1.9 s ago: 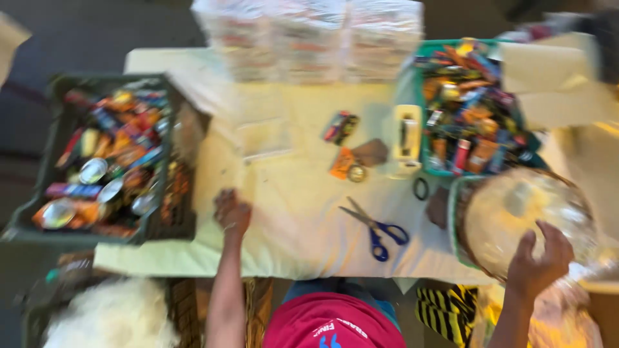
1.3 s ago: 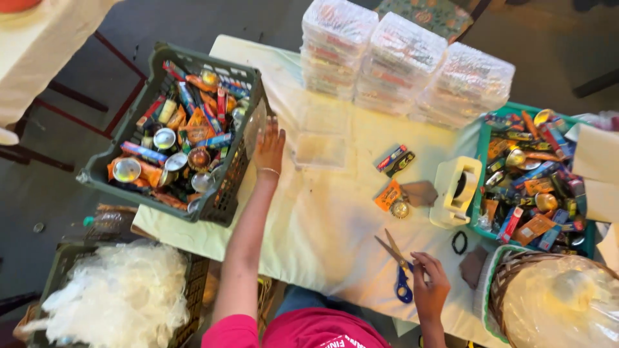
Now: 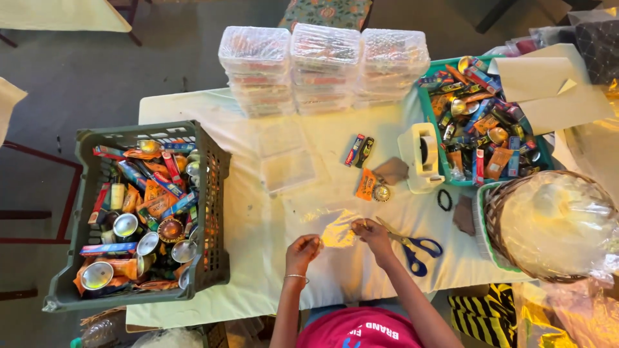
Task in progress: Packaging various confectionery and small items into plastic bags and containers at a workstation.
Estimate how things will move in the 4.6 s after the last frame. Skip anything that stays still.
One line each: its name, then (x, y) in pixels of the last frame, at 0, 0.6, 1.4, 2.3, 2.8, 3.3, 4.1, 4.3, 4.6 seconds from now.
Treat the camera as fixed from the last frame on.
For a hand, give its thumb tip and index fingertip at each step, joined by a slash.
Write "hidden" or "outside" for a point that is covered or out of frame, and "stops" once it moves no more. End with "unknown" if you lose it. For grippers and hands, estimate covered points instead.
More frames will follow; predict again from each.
clear plastic bag: (334, 229) (325, 217) (327, 224) (329, 218) (328, 219) (330, 217) stops
orange packet: (366, 185) (381, 187) (363, 228) (351, 215) (341, 216) (339, 209) (331, 211) stops
left hand: (316, 240)/(318, 238) (341, 226)/(341, 223) (346, 222)/(348, 220) (362, 245)/(334, 224) (363, 247)/(333, 224) (364, 247)/(333, 225) (359, 245)/(339, 220) stops
right hand: (355, 225)/(353, 225) (382, 189)/(379, 187) (364, 229)/(361, 222) (365, 220)/(364, 217) (356, 219)/(355, 217) (355, 214)/(354, 211) (349, 211)/(345, 206) (357, 211)/(350, 210) (358, 200)/(343, 205)

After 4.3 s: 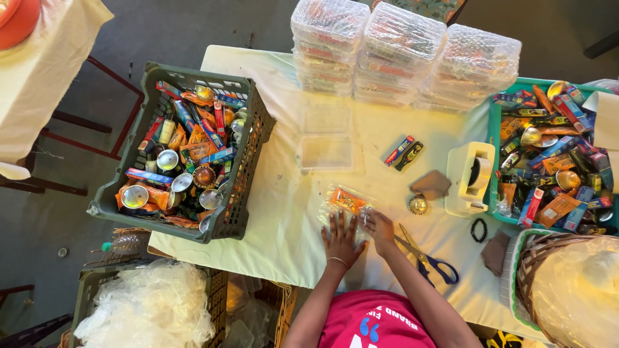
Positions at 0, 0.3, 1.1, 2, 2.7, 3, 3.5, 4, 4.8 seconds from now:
clear plastic bag: (344, 208) (341, 205) (337, 202) (344, 197) (338, 197) (335, 200) (337, 205) stops
orange packet: (347, 201) (347, 201) (333, 193) (332, 194) (344, 198) stops
small dark bottle with yellow label: (409, 156) (409, 156) (409, 156) (409, 156) (410, 156) (408, 160) (392, 200) (389, 209) (356, 220)
left hand: (365, 243)/(352, 214) (365, 244)/(350, 214) (328, 223)/(326, 229) (326, 214)/(325, 218) (314, 204)/(308, 198) (359, 239)/(347, 225) (348, 234)/(346, 233) (352, 230)/(349, 230) (357, 231)/(355, 230)
right hand: (373, 211)/(366, 208) (376, 200)/(360, 201) (340, 189)/(336, 178) (331, 183)/(330, 183) (399, 165)/(409, 162) (396, 173)/(403, 177) (402, 215)/(403, 214) (405, 223)/(404, 219) (372, 232)/(371, 228)

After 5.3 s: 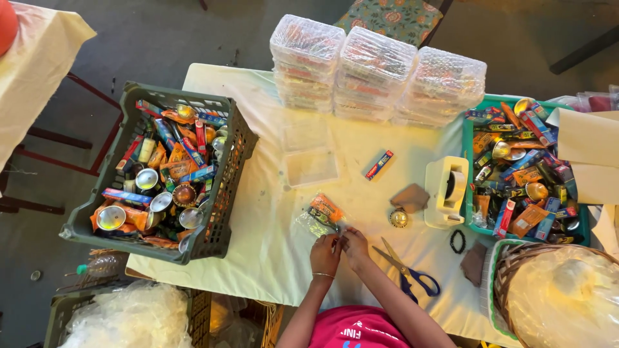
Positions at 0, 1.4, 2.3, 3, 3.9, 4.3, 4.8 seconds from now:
clear plastic bag: (320, 217) (334, 185) (329, 194) (327, 194) (326, 195) (328, 196) (340, 203)
orange packet: (327, 208) (340, 176) (336, 187) (336, 187) (332, 186) (331, 186) (346, 194)
small dark bottle with yellow label: (322, 218) (332, 184) (326, 191) (326, 191) (322, 192) (321, 194) (338, 201)
red and blue toothpaste box: (379, 164) (364, 224) (353, 219) (347, 219) (318, 199) (316, 201) (333, 208)
left hand: (339, 241)/(337, 238) (334, 216)/(333, 213) (332, 227)/(331, 225) (331, 229)/(328, 226) (320, 212)/(318, 199) (306, 202)/(305, 203) (321, 215)/(324, 212)
right hand: (344, 230)/(345, 227) (375, 240)/(376, 234) (367, 226)/(363, 224) (358, 229)/(357, 226) (340, 213)/(341, 206) (362, 194)/(363, 192) (357, 189)/(361, 188)

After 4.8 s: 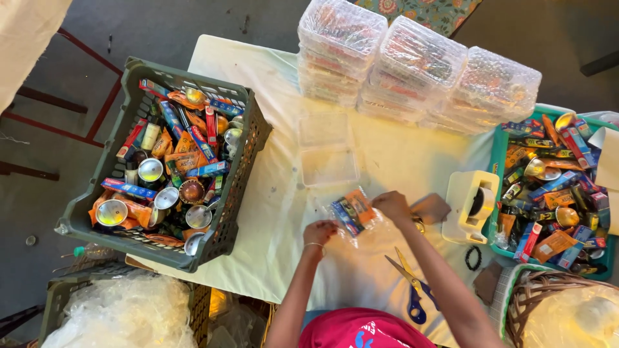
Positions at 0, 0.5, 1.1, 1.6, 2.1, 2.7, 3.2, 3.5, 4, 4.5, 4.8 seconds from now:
clear plastic bag: (352, 214) (337, 168) (325, 169) (332, 178) (340, 203) (346, 207) (349, 208) (350, 209) (349, 211) (340, 214) (316, 177)
orange packet: (360, 206) (332, 159) (318, 163) (329, 170) (338, 194) (346, 197) (348, 198) (348, 198) (346, 201) (342, 207) (317, 169)
small dark bottle with yellow label: (351, 213) (336, 170) (330, 174) (337, 182) (340, 207) (345, 209) (347, 209) (348, 210) (347, 213) (339, 217) (314, 180)
red and blue toothpaste box: (344, 218) (340, 179) (335, 181) (336, 190) (342, 215) (345, 219) (347, 219) (349, 220) (348, 224) (339, 225) (314, 188)
clear plastic container with lid: (329, 166) (329, 166) (329, 166) (334, 176) (341, 201) (350, 206) (352, 207) (354, 208) (352, 211) (341, 215) (317, 178)
left hand: (332, 226)/(335, 223) (341, 189)/(341, 195) (330, 183)/(327, 170) (332, 198)/(331, 170) (295, 191)/(307, 182) (326, 204)/(327, 186) (332, 230)/(335, 196) (334, 231)/(336, 197) (336, 230)/(329, 203) (308, 276)/(293, 258) (284, 287)/(267, 273)
right hand: (373, 202)/(376, 200) (342, 147)/(342, 149) (328, 160)/(326, 155) (343, 192)/(340, 173) (386, 180)/(383, 174) (376, 205)/(374, 194) (365, 234)/(372, 200) (363, 237)/(374, 201) (363, 235)/(372, 205) (356, 233)/(368, 212) (332, 196)/(346, 176)

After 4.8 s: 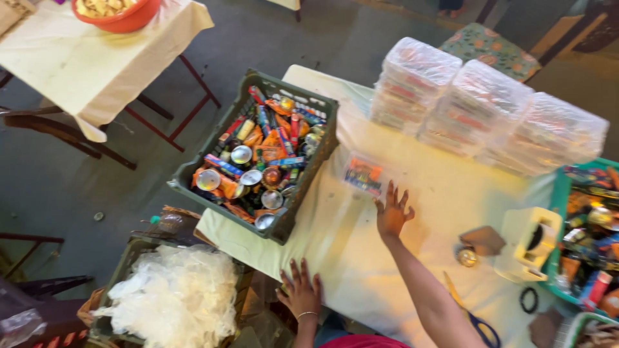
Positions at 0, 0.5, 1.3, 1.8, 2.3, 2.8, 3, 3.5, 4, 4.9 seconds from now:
clear plastic bag: (364, 175) (353, 160) stops
orange packet: (366, 168) (355, 153) stops
small dark bottle with yellow label: (362, 177) (350, 163) stops
red and blue toothpaste box: (361, 185) (347, 168) stops
clear plastic container with lid: (365, 175) (354, 160) stops
brown cloth piece: (483, 241) (483, 241) (483, 241) (483, 241) (481, 236) (480, 292) (480, 301) (488, 293) (479, 282) (432, 237)
small dark bottle with green label: hidden hidden hidden hidden hidden hidden hidden hidden (473, 235) (399, 249)
left hand: (316, 275)/(302, 259) (315, 284)/(305, 263) (307, 269)/(295, 252) (365, 278)/(356, 258) (475, 262)/(473, 240) (473, 302)/(468, 294) (513, 299)/(512, 297) (545, 237)/(553, 226) (462, 243)/(457, 231) (390, 267)/(386, 252)
right hand: (375, 198)/(391, 180) (356, 208)/(372, 188) (500, 298)/(505, 287) (551, 278)/(557, 263) (462, 316)/(461, 296) (501, 292)/(482, 286) (483, 292)/(475, 286) (481, 283)/(472, 282) (486, 280)/(476, 276) (431, 247)/(440, 233)

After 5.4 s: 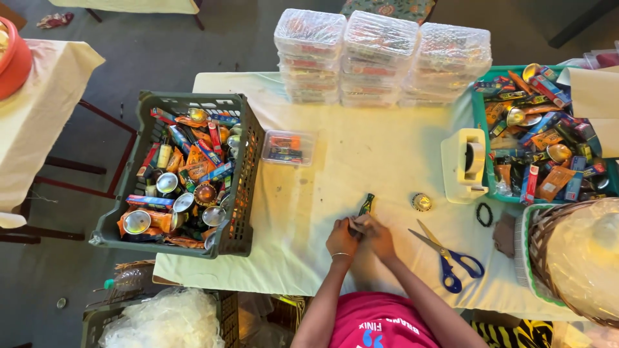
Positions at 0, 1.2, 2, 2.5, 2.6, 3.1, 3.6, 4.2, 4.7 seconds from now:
brown cloth piece: (359, 226) (380, 156) (370, 197) (360, 199) (362, 191) (358, 199) (353, 204) (358, 181) (349, 209)
small dark bottle with green label: (365, 209) (375, 181) (374, 220) (366, 197) (370, 202) (361, 196) (358, 200) (358, 210) (350, 197)
left hand: (358, 231)/(349, 220) (353, 162)/(376, 151) (369, 203)/(379, 200) (357, 197)/(369, 195) (364, 196)/(372, 193) (356, 199)/(362, 189) (343, 198)/(362, 196) (352, 195)/(359, 193) (342, 196)/(352, 191)
right hand: (369, 221)/(364, 215) (369, 179)/(367, 164) (376, 201)/(374, 194) (362, 216)/(361, 210) (371, 200)/(367, 194) (362, 213)/(358, 208) (360, 219)/(352, 212) (363, 194)/(361, 185) (359, 224)/(351, 217)

